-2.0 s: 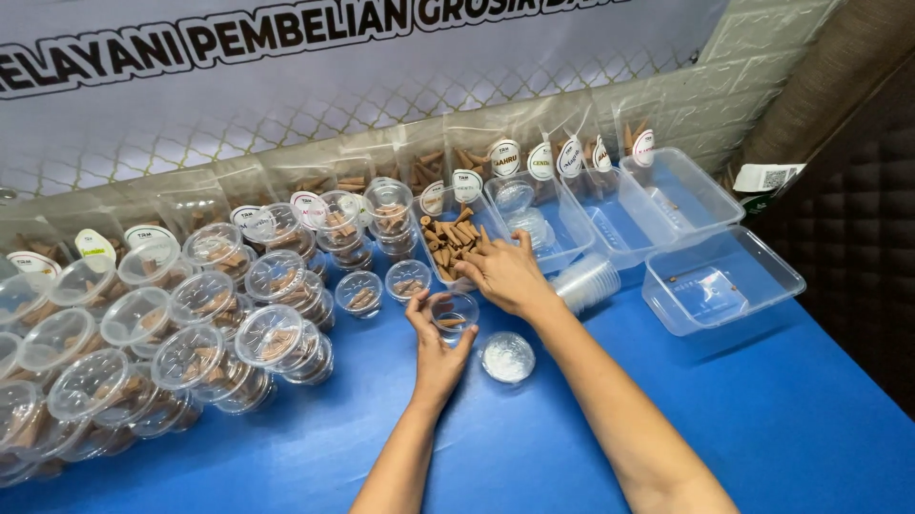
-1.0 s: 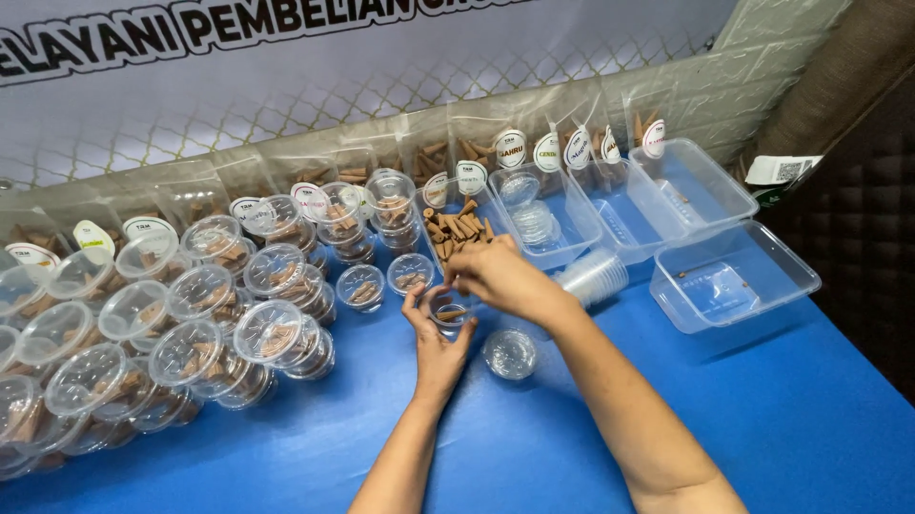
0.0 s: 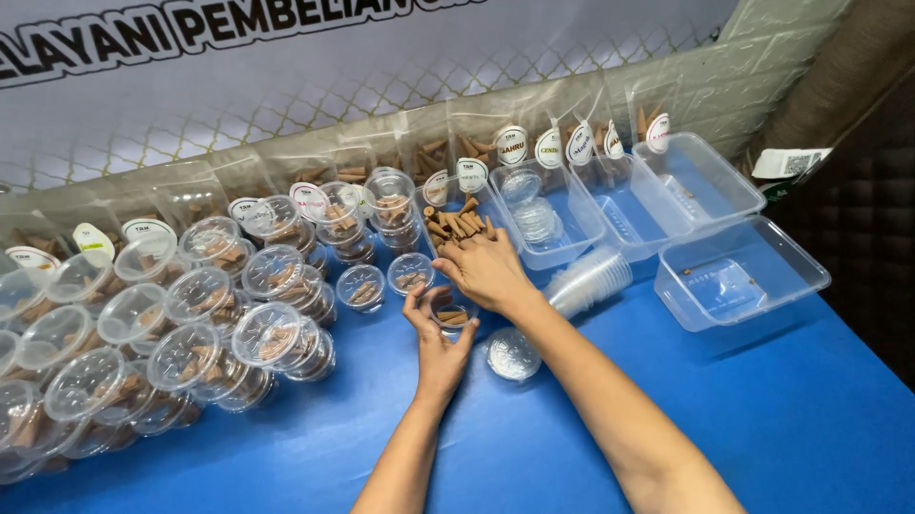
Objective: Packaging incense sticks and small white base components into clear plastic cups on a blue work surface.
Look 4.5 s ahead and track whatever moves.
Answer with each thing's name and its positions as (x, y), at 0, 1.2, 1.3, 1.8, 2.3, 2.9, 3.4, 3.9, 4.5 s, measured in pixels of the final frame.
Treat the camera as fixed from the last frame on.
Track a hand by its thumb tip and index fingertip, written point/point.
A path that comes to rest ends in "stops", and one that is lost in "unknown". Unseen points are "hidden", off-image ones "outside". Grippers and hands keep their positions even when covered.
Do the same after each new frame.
right hand: (435, 262)/(449, 262) (454, 299)/(452, 299) (454, 297)/(455, 300) (460, 297)/(450, 297) (450, 297)/(447, 294) (462, 300)/(447, 297) (452, 250)/(464, 251) (438, 258)/(454, 273) (445, 299)/(450, 306)

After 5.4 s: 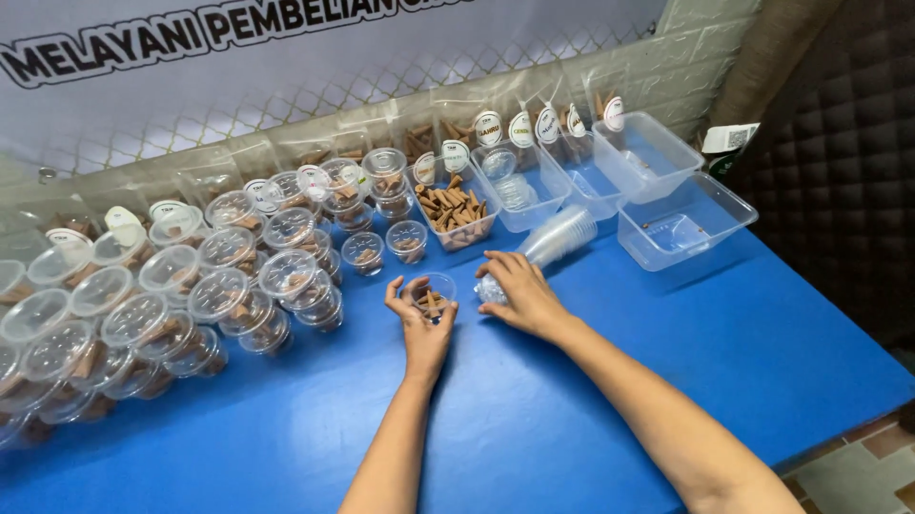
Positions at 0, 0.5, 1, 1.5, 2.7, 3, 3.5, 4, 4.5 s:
round clear plastic lid: (495, 290) (485, 282) (444, 288) (431, 290) (428, 296) (430, 299) (430, 303) (433, 279) (443, 296)
left hand: (457, 305)/(403, 279) (457, 302)/(408, 277) (477, 319)/(438, 271) (417, 290)/(415, 274) (425, 286)/(421, 280) (425, 285)/(422, 284) (402, 281)/(413, 285) (425, 288)/(399, 285) (418, 287)/(430, 271)
right hand: (482, 311)/(479, 278) (467, 272)/(466, 255) (434, 266)/(439, 252) (445, 271)/(437, 269) (435, 288)/(440, 274) (437, 290)/(440, 278) (432, 286)/(431, 286) (440, 273)/(438, 250) (433, 289)/(434, 274)

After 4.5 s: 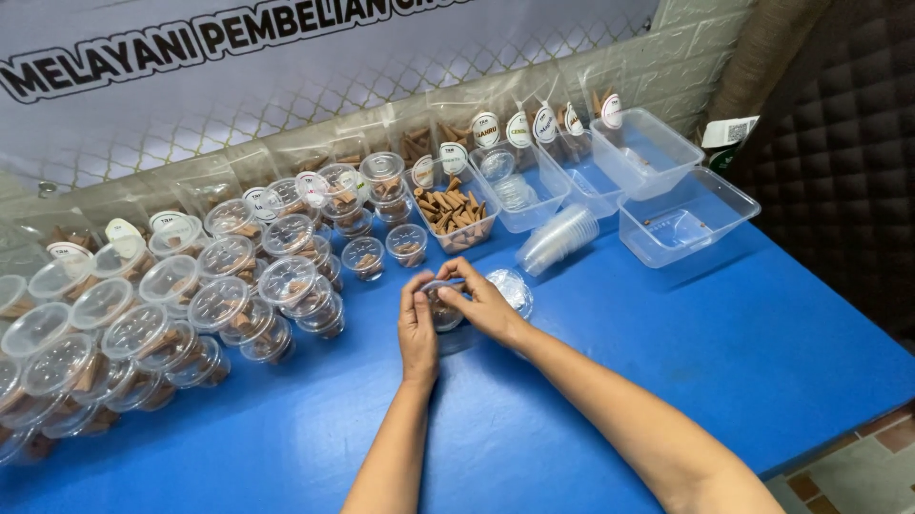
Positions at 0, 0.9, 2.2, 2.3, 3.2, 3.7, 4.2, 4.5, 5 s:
small clear plastic cup: (443, 306) (448, 303) (449, 306) (450, 297) (451, 295) (450, 296) (454, 297) (423, 292) (408, 287)
round clear plastic lid: (443, 298) (448, 297) (449, 299) (450, 291) (451, 290) (450, 291) (454, 292) (423, 288) (408, 281)
left hand: (418, 290)/(430, 274) (426, 293)/(430, 278) (426, 292)/(433, 284) (435, 295)/(418, 281) (441, 296)/(424, 281) (437, 297)/(429, 286) (435, 296)/(432, 288) (401, 295)/(393, 288) (389, 296)/(390, 284)
right hand: (434, 292)/(434, 277) (444, 277)/(444, 274) (440, 281)/(441, 281) (452, 268)/(452, 267) (452, 268)/(453, 267) (452, 268)/(453, 268) (453, 270)/(452, 269) (429, 292)/(444, 266) (425, 297)/(430, 276)

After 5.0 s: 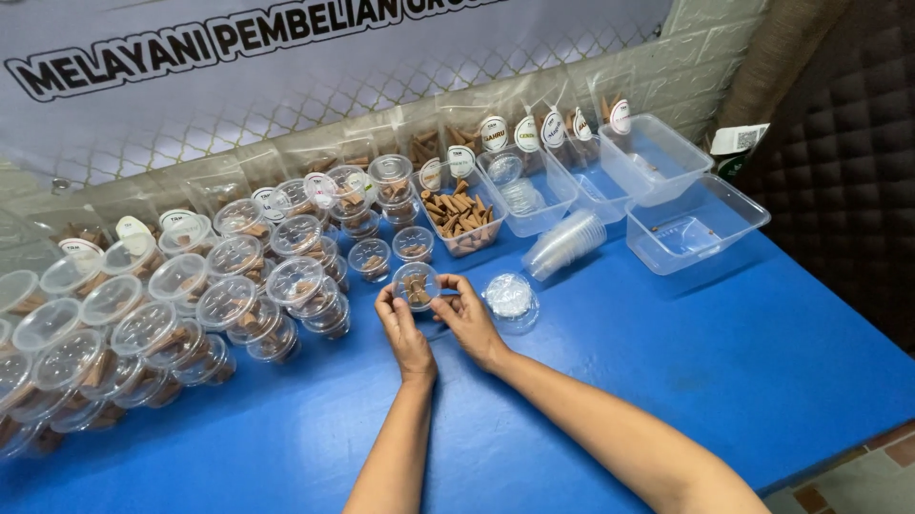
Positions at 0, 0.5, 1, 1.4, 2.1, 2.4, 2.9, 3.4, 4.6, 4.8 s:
small clear plastic cup: (415, 288) (443, 301) (451, 302) (451, 303) (453, 310) (457, 300) (458, 305) (453, 312) (453, 307) (457, 300)
round clear plastic lid: (415, 283) (443, 295) (452, 296) (451, 297) (454, 302) (458, 295) (458, 300) (453, 305) (453, 302) (457, 294)
left hand: (396, 298)/(397, 285) (434, 298)/(412, 286) (449, 300)/(424, 286) (441, 298)/(424, 284) (439, 297)/(437, 292) stops
right hand: (432, 298)/(437, 278) (450, 285)/(450, 272) (456, 279)/(459, 275) (458, 279)/(460, 278) (455, 283)/(456, 283) (467, 272)/(467, 272) (461, 276)/(461, 278) (452, 283)/(452, 287) (459, 278)/(457, 282) (469, 271)/(466, 274)

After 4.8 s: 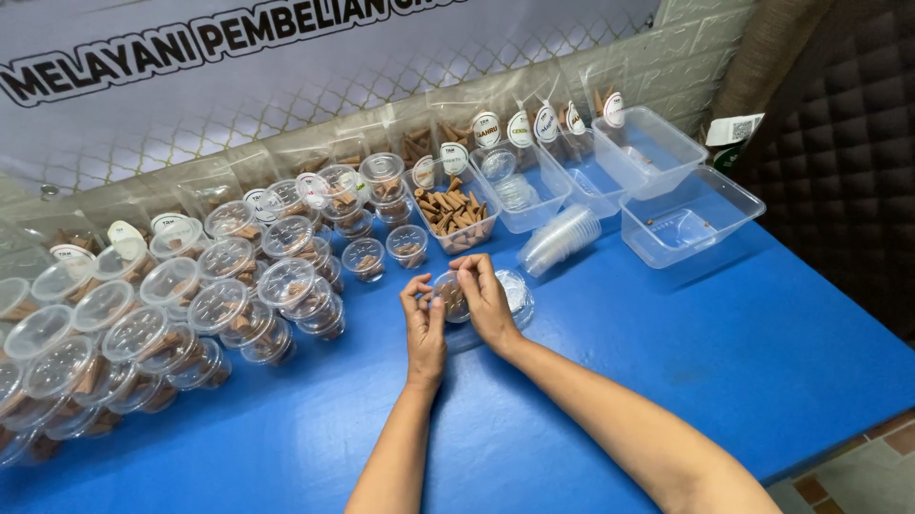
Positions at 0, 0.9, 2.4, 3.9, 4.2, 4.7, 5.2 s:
small clear plastic cup: (452, 298) (452, 300) (447, 313) (378, 262) (360, 254) (351, 249) (350, 247)
round clear plastic lid: (452, 293) (452, 294) (447, 305) (378, 253) (358, 247) (350, 243) (349, 242)
left hand: (437, 298)/(430, 290) (437, 298)/(432, 289) (428, 295)/(435, 292) (370, 297)/(359, 270) (360, 293)/(346, 269) (362, 290)/(346, 266) (390, 296)/(372, 278)
right hand: (463, 269)/(461, 272) (459, 270)/(458, 273) (439, 288)/(444, 287) (401, 288)/(402, 259) (382, 286)/(379, 252) (374, 287)/(367, 249) (435, 278)/(417, 269)

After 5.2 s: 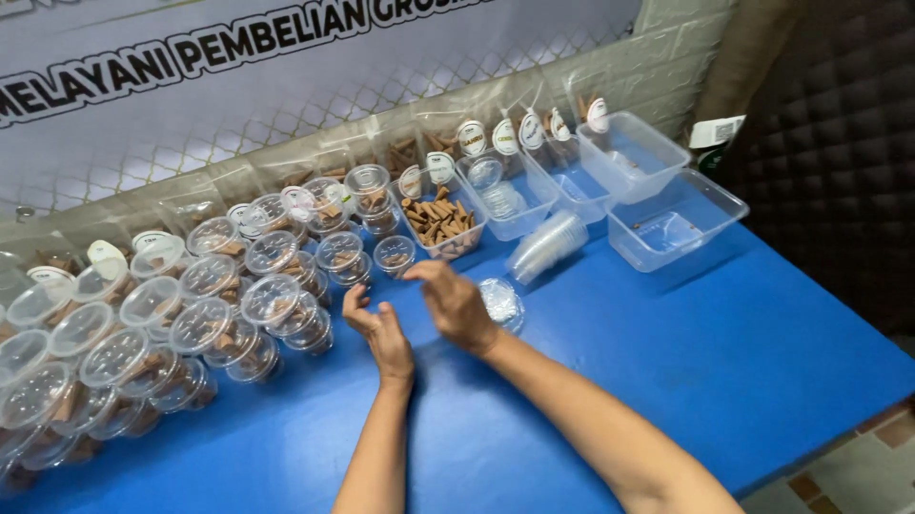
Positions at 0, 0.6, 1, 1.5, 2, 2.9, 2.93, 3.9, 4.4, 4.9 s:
small clear plastic cup: hidden (527, 260) (528, 253) (470, 267) (444, 275) (444, 279) (443, 278) (438, 285) (439, 284) (431, 281)
stack of nested clear cups: (548, 247) (548, 247) (553, 245) (534, 249) (529, 251) (547, 238) stops
brown incense cone: hidden hidden hidden hidden hidden hidden hidden (438, 256) (444, 285) (435, 285)
left hand: (380, 304)/(361, 286) (536, 280)/(525, 243) (526, 274)/(528, 230) (482, 272)/(467, 259) (461, 282)/(434, 276) (464, 292)/(429, 267) (464, 292)/(429, 266) (460, 292)/(417, 263) (462, 295)/(419, 265) (455, 289)/(413, 263)
right hand: (425, 285)/(406, 276) (549, 246)/(537, 238) (545, 245)/(542, 235) (546, 245)/(541, 235) (536, 230)/(525, 228) (424, 241)/(422, 226) (426, 239)/(424, 228) (440, 250)/(433, 247) (443, 228)/(447, 230) (435, 239)/(454, 249)

